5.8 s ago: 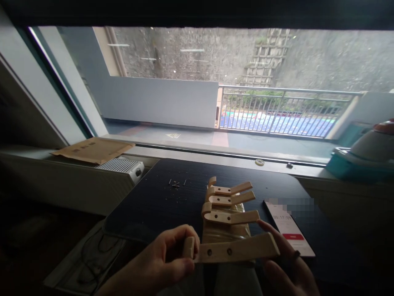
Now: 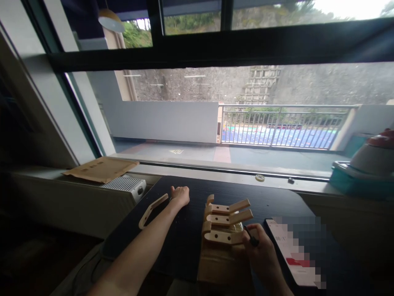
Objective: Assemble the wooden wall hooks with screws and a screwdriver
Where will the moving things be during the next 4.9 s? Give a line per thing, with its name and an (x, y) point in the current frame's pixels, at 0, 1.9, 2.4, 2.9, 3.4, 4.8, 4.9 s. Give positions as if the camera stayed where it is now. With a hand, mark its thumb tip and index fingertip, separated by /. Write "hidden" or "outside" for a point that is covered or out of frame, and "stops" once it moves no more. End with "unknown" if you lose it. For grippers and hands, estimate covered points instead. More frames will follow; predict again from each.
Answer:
wooden wall hook: (227, 238) hidden hidden (227, 230) (235, 234) stops
black-handled screwdriver: (251, 238) hidden hidden hidden (246, 233) (251, 236) (265, 242)

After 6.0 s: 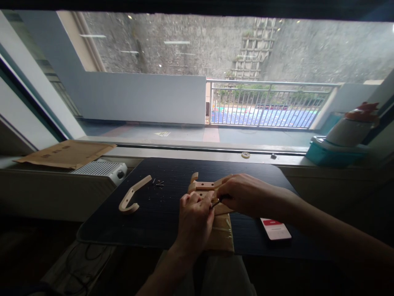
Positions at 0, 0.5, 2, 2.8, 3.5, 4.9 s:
right hand: (228, 200)/(226, 209) (223, 198)/(221, 206) (222, 194)/(222, 198) (224, 197)/(223, 201) (217, 201)/(221, 200) (219, 197)/(222, 197)

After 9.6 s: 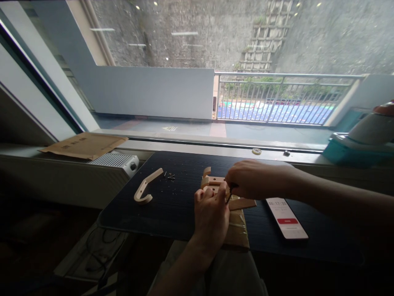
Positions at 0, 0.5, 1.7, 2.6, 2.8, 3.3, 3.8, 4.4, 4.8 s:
wooden wall hook: (233, 205) (233, 205) (232, 204) (233, 205) (232, 205) (231, 205) (225, 206) stops
black-handled screwdriver: (231, 191) (233, 194) (229, 195) (233, 191) (232, 194) (231, 194) (230, 197) (228, 197) (227, 199)
left hand: (223, 204)/(227, 182) (225, 203)/(228, 187) (224, 204)/(228, 184) (224, 204)/(228, 186) (223, 203)/(228, 186) (221, 207)/(230, 185) (204, 211)/(208, 188) stops
right hand: (237, 190)/(242, 195) (240, 192)/(240, 196) (234, 191)/(238, 193) (241, 194)/(238, 193) (242, 189)/(238, 196) (236, 188)/(239, 191) (234, 190)/(232, 191) (231, 190)/(233, 195) (231, 190)/(233, 196)

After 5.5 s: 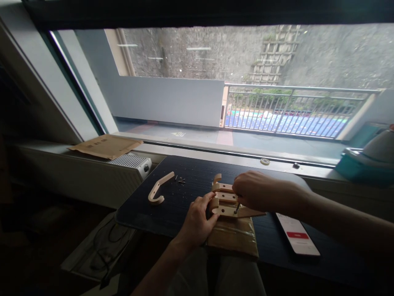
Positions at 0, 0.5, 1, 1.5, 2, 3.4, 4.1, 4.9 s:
wooden wall hook: (233, 211) (232, 211) (233, 211) (235, 212) (238, 212) stops
black-handled screwdriver: (238, 203) (239, 203) (238, 203) (239, 204) (238, 203) (246, 197) stops
left hand: (214, 213)/(216, 194) (214, 212)/(215, 194) (211, 218)/(213, 201) (229, 228)/(239, 221) (234, 213)/(235, 211) (237, 209)/(238, 211) stops
right hand: (244, 196)/(244, 202) (244, 196)/(245, 202) (243, 196)/(242, 200) (246, 197)/(248, 202) (247, 199)/(246, 203) (254, 198)/(252, 202) stops

